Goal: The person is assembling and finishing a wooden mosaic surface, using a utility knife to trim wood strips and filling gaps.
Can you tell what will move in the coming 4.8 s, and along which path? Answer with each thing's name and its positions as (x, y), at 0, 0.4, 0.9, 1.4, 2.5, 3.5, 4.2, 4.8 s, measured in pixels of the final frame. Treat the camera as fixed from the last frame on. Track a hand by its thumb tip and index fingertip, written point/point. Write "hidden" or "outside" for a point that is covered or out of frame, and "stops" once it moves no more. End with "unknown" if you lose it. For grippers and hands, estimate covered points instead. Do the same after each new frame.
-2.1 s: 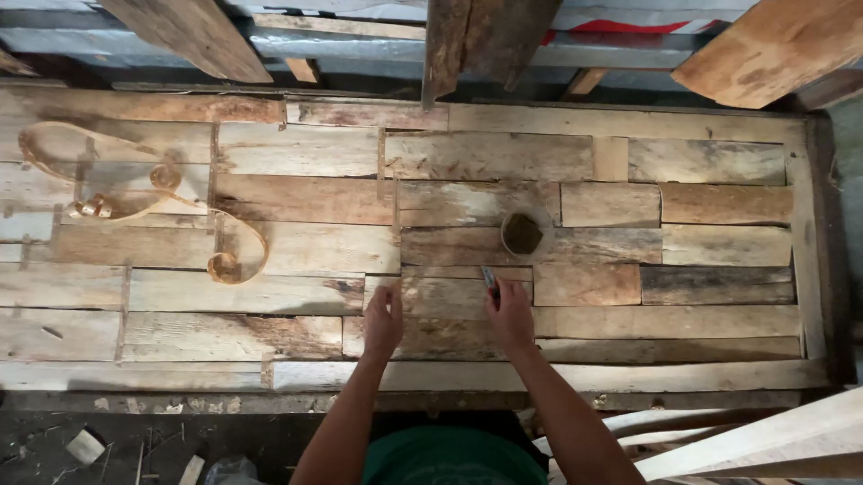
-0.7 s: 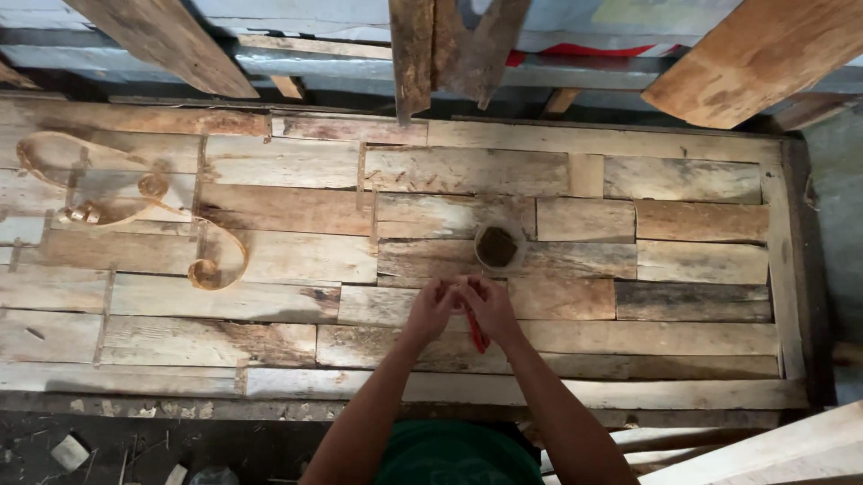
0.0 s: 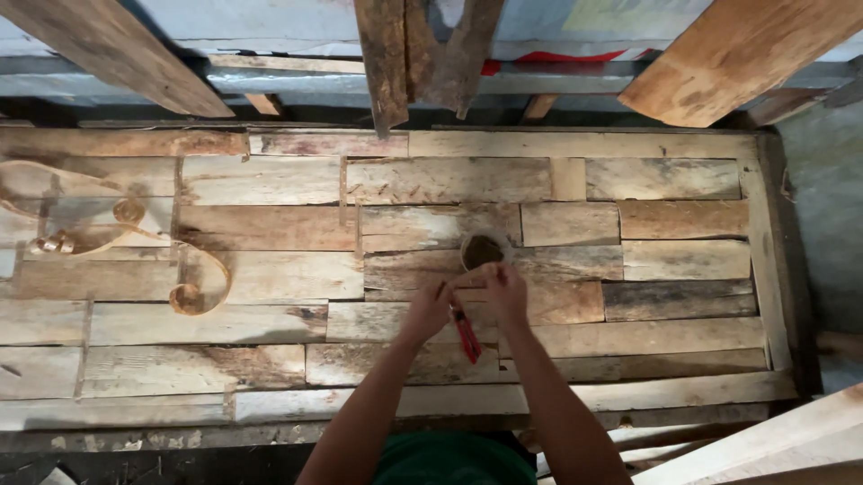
short brown tape strip: (468, 284) (489, 258) (493, 260) (480, 252) (448, 284) (402, 301) (375, 293) (374, 293)
left hand: (451, 285)/(453, 301) (477, 262)/(469, 271) (473, 268)/(469, 274) (471, 271)/(467, 281) (426, 311)/(430, 318) (392, 335)/(395, 340) (375, 335)/(381, 344) (374, 333)/(379, 344)
right hand: (488, 265)/(486, 268) (513, 246)/(512, 256) (487, 259)/(502, 254) (477, 257)/(499, 262) (510, 243)/(513, 241) (414, 252)/(421, 248) (373, 251)/(379, 251) (372, 252)/(376, 251)

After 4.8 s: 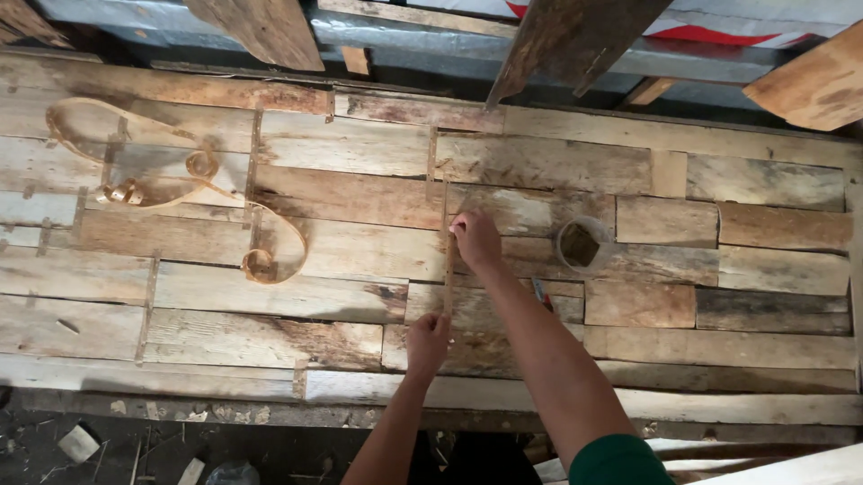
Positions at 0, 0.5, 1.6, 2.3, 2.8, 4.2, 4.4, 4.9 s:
right hand: (451, 227)/(456, 227) (450, 227)/(456, 225) (462, 228)/(473, 231) (452, 233)/(472, 237) (450, 236)/(471, 231) (444, 260)/(462, 234) (444, 263)/(461, 235) (444, 267)/(458, 235)

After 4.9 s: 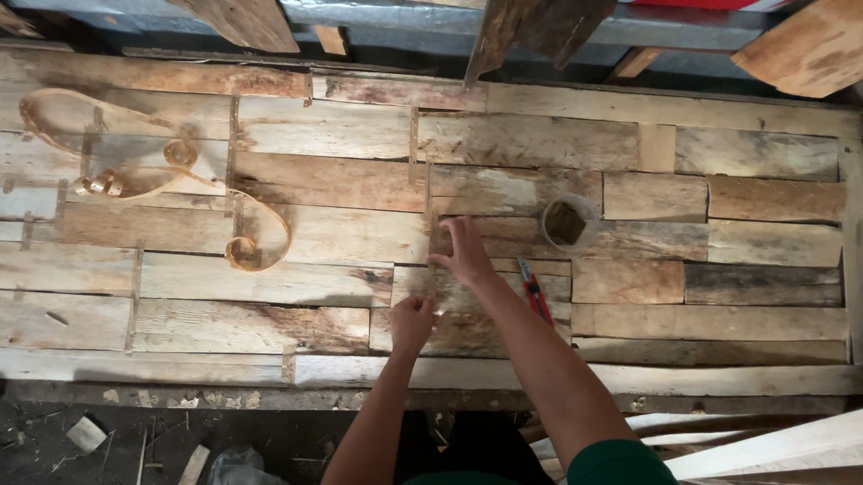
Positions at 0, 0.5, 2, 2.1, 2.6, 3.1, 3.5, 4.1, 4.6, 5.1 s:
left hand: (430, 298)/(432, 306) (431, 298)/(431, 307) (433, 297)/(434, 306) (433, 299)/(434, 306) (442, 294)/(442, 297) (445, 294)/(441, 287) (472, 315)/(465, 311) (436, 301)/(431, 297) (434, 308)/(431, 303) (429, 299)/(431, 296)
right hand: (429, 258)/(442, 225) (447, 265)/(451, 261) (433, 271)/(453, 257) (433, 270)/(452, 260) (427, 273)/(454, 256) (428, 275)/(457, 246) (425, 277)/(456, 244) (432, 258)/(455, 253) (427, 269)/(447, 255) (446, 283)/(445, 281)

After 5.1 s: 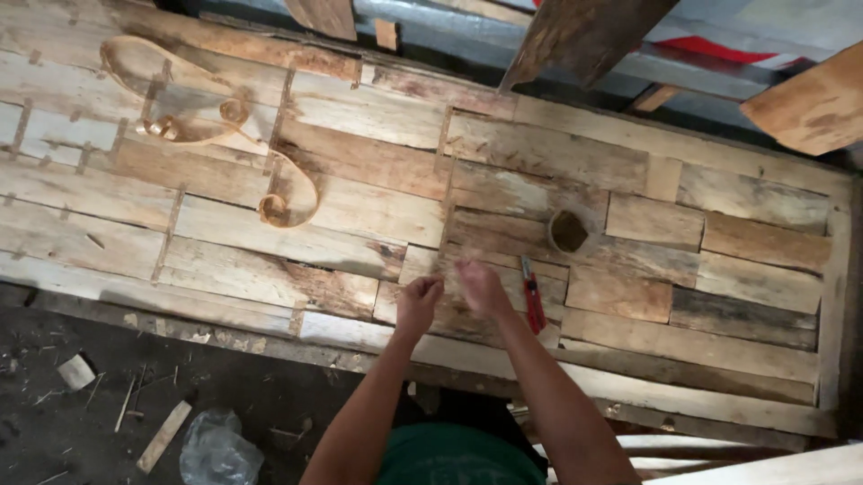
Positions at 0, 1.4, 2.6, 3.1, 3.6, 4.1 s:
short brown tape strip: (445, 273) (590, 245) (572, 243) (558, 256) (563, 251) (490, 264)
left hand: (440, 283)/(442, 281) (574, 242)/(573, 239) (582, 244)/(563, 233) (545, 266)/(541, 256) (541, 265)/(537, 258) (474, 282)/(472, 282)
right hand: (458, 271)/(457, 270) (603, 238)/(613, 236) (570, 241)/(579, 252) (576, 236)/(581, 249) (588, 237)/(591, 238) (507, 242)/(510, 240)

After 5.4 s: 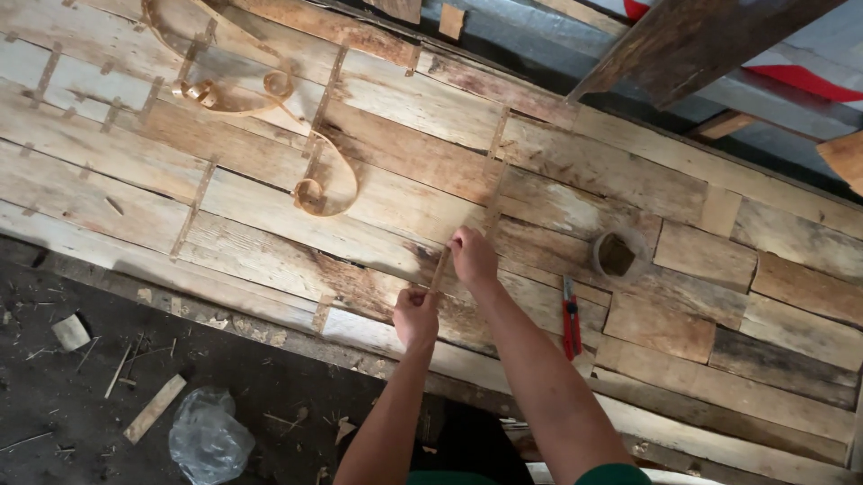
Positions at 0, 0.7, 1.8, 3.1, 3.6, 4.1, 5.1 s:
long curled brown tape: (272, 108) (272, 108) (272, 108) (272, 108) (272, 108) (272, 108) (312, 116)
short brown tape strip: (440, 269) (438, 269) (439, 271) (417, 275) hidden hidden hidden
left hand: (432, 291)/(425, 295) (432, 289)/(423, 294) (432, 292)/(424, 293) (438, 301)/(440, 296) (400, 297)/(400, 269) (399, 301)/(398, 272) (476, 262)/(468, 205)
right hand: (448, 241)/(456, 242) (451, 234)/(462, 235) (441, 264)/(461, 250) (398, 230)/(411, 190) (400, 232)/(409, 195) (396, 226)/(406, 193) (497, 238)/(500, 242)

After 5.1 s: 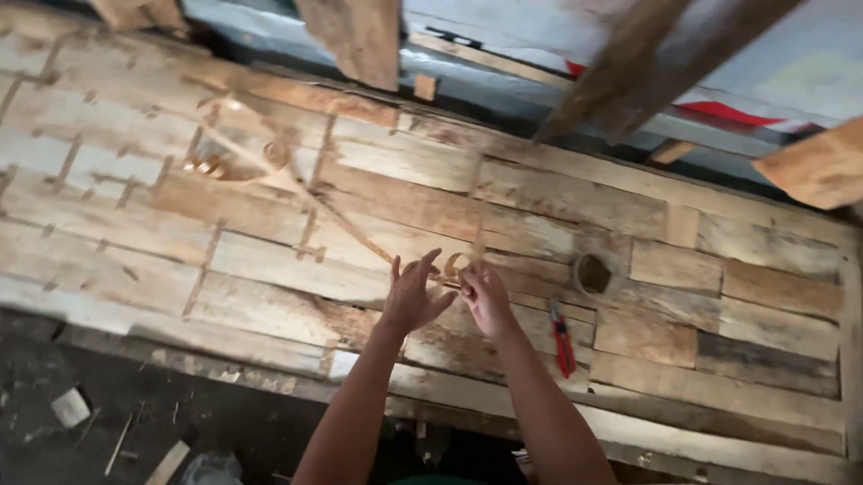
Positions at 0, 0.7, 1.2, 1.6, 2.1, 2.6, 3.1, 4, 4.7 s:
long curled brown tape: (294, 187) (314, 184) (309, 183) (308, 193) stops
short brown tape strip: hidden hidden hidden (543, 277) (614, 279) (608, 280) (600, 282) (576, 286) (484, 306)
left hand: (452, 298)/(438, 249) (482, 284)/(479, 282) (496, 278)/(495, 281) (545, 236)/(552, 223) (597, 287)/(595, 295) (595, 284)/(585, 287) (587, 280)/(579, 282) (556, 297)/(554, 308) (463, 336)/(462, 333)
right hand: (467, 274)/(471, 277) (553, 280)/(566, 272) (496, 284)/(494, 286) (553, 285)/(549, 283) (637, 270)/(647, 268) (601, 274)/(616, 282) (594, 275)/(615, 284) (600, 268)/(607, 264) (503, 283)/(505, 281)

